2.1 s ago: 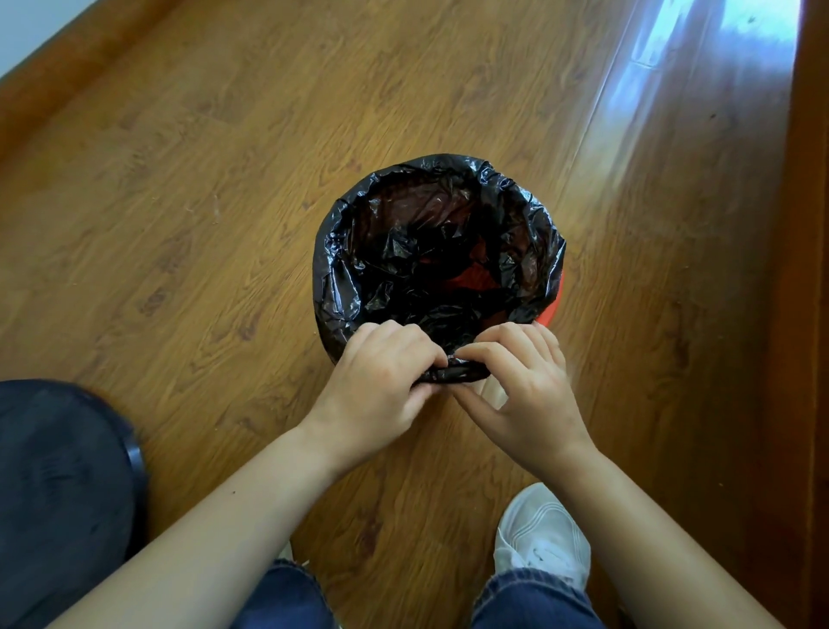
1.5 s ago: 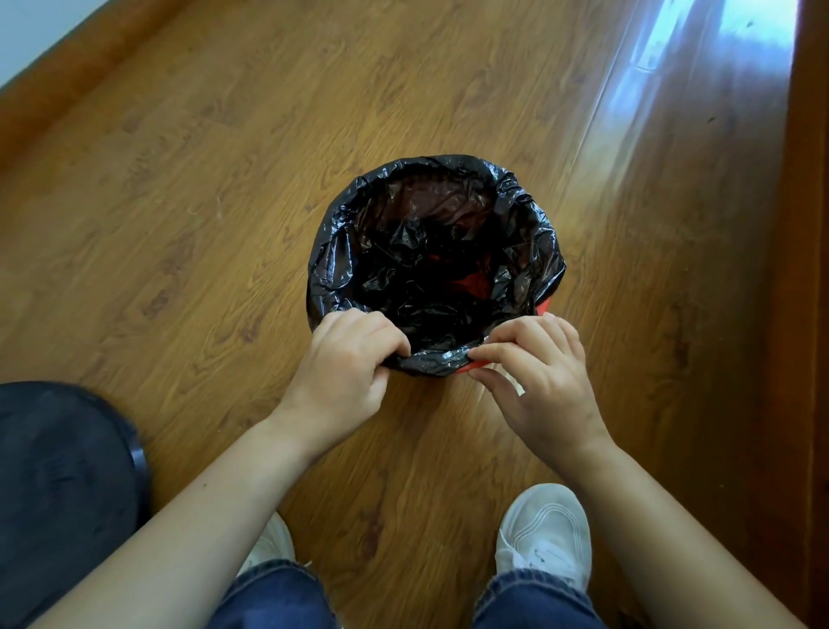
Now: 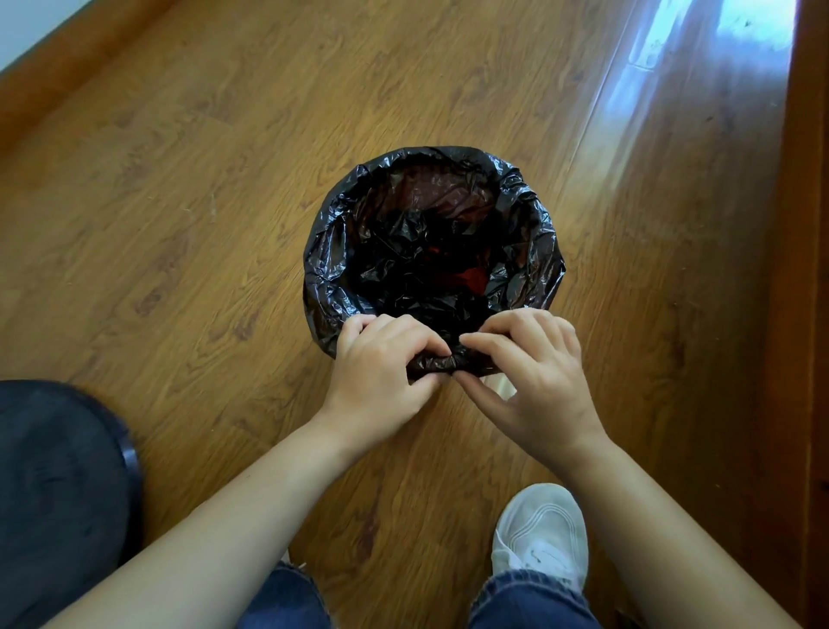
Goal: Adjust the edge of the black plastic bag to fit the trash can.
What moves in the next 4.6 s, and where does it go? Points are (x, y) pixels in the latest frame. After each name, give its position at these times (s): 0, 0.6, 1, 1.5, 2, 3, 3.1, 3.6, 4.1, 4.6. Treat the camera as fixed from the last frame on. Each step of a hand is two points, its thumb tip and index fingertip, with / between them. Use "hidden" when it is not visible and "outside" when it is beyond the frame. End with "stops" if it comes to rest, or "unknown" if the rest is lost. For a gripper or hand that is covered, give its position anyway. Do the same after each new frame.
black plastic trash bag: (433, 259) (435, 264) (427, 266) (438, 274) (435, 266) (425, 263) (422, 264) (414, 263) stops
red round trash can: (434, 265) (436, 270) (430, 270) (440, 278) (437, 271) (428, 268) (424, 268) (418, 267) stops
left hand: (446, 369)/(448, 354) (410, 374)/(426, 361) (406, 375)/(414, 355) (450, 362)/(450, 368) (440, 372)/(432, 359) (424, 370)/(431, 355) (412, 371)/(421, 358) (386, 374)/(397, 356) (413, 369)/(417, 354) (406, 374)/(407, 355)
right hand: (463, 361)/(473, 337) (464, 357)/(476, 347) (468, 355)/(478, 345) (479, 372)/(484, 361) (465, 366)/(474, 369) (460, 353)/(462, 350) (457, 358)/(468, 345) (447, 356)/(455, 350) (441, 372)/(457, 344) (453, 355)/(465, 350)

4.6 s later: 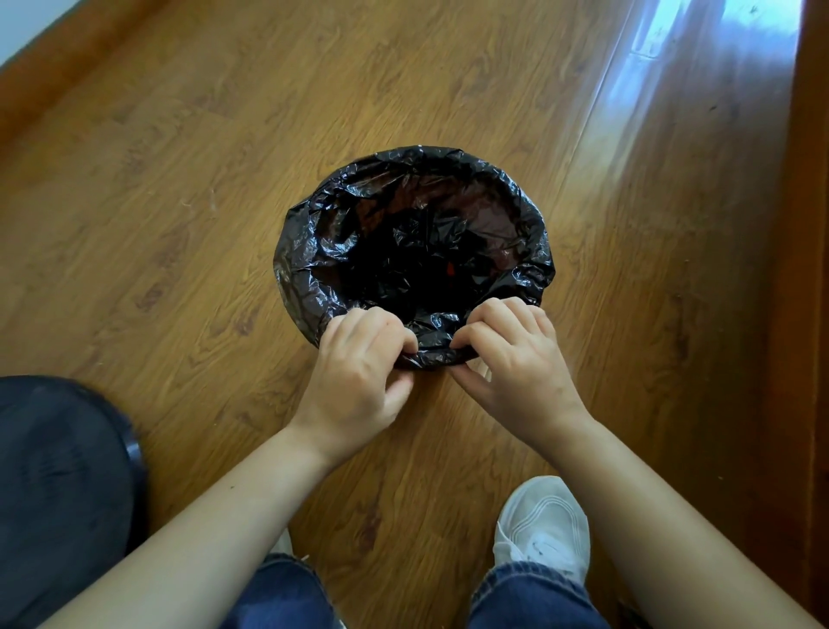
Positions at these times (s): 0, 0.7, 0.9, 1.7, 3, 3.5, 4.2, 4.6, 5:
black plastic trash bag: (414, 255) (416, 257) (426, 257) (426, 258) (436, 255) (456, 256) (470, 250) (463, 252) (458, 249)
red round trash can: (417, 259) (419, 261) (427, 261) (429, 262) (437, 259) (456, 261) (470, 255) (463, 257) (458, 254)
left hand: (406, 366)/(407, 347) (395, 368)/(414, 355) (414, 371)/(418, 348) (398, 368)/(413, 353) (358, 293)/(342, 262) (377, 316)/(366, 300) (411, 346)/(405, 330) (408, 330)/(402, 318) (404, 331)/(396, 317)
right hand: (453, 347)/(465, 342) (460, 359)/(468, 342) (451, 350)/(462, 346) (471, 346)/(471, 346) (417, 363)/(430, 334) (452, 361)/(450, 347) (458, 355)/(457, 340) (445, 354)/(447, 341) (462, 353)/(465, 341)

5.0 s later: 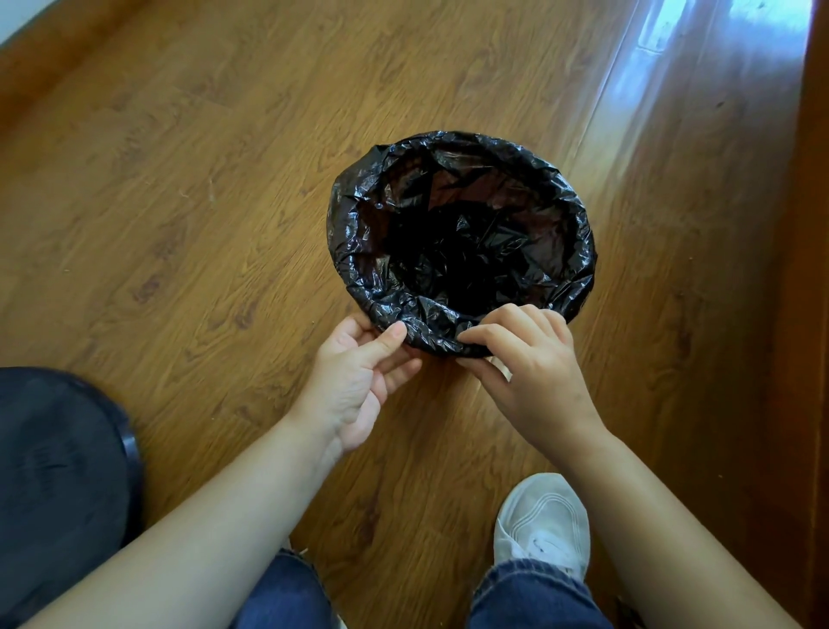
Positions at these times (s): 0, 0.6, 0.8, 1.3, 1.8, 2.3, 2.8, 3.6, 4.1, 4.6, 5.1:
black plastic trash bag: (462, 243) (473, 251) (476, 250) (488, 248) (489, 249) (487, 244) (488, 246) (488, 238) (491, 245) (492, 234) (482, 240)
red round trash can: (462, 248) (476, 257) (478, 256) (489, 254) (490, 255) (489, 249) (490, 251) (489, 244) (491, 250) (492, 241) (482, 245)
left hand: (406, 326)/(399, 311) (425, 336)/(421, 320) (425, 340)/(416, 327) (404, 319)/(401, 308) (390, 322)/(381, 319) (415, 315)/(410, 308) (422, 330)/(424, 332) (414, 312)/(411, 303) (439, 338)/(438, 326) (402, 312)/(399, 315) (433, 329)/(432, 312)
right hand: (465, 349)/(468, 336) (451, 365)/(457, 339) (458, 361)/(458, 340) (441, 356)/(447, 320) (439, 354)/(435, 323) (469, 354)/(456, 329) (457, 357)/(454, 331) (476, 348)/(467, 327) (446, 354)/(444, 327) (471, 344)/(465, 323) (460, 350)/(458, 321)

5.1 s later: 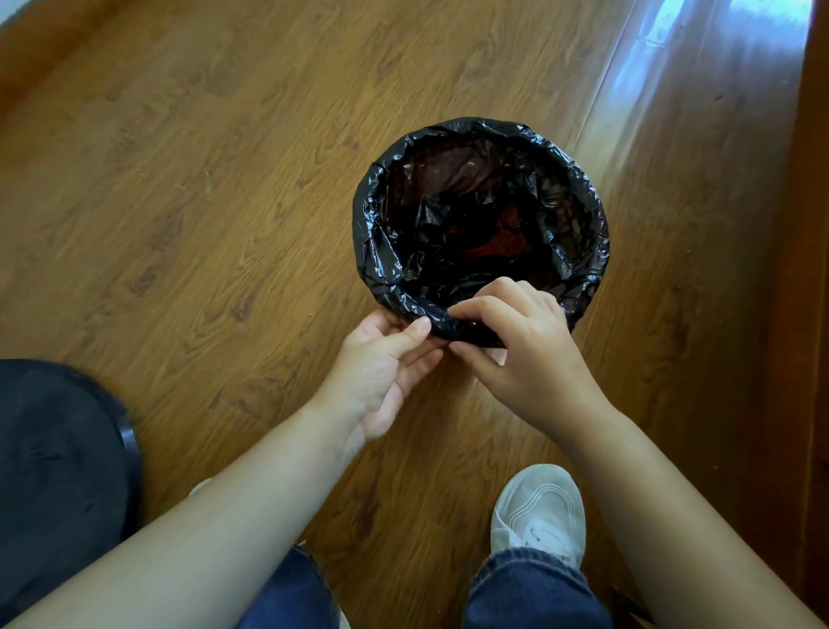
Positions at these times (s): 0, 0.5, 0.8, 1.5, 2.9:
black plastic trash bag: (481, 231) (483, 228) (482, 230) (492, 232) (498, 237)
red round trash can: (481, 236) (483, 235) (482, 235) (492, 237) (497, 242)
left hand: (431, 320)/(430, 303) (416, 312)/(412, 301) (424, 316)/(422, 298) (419, 309)/(410, 309) (409, 302)/(408, 298)
right hand: (457, 342)/(456, 313) (466, 342)/(463, 321) (462, 347)/(466, 320) (477, 338)/(470, 318) (451, 338)/(462, 314)

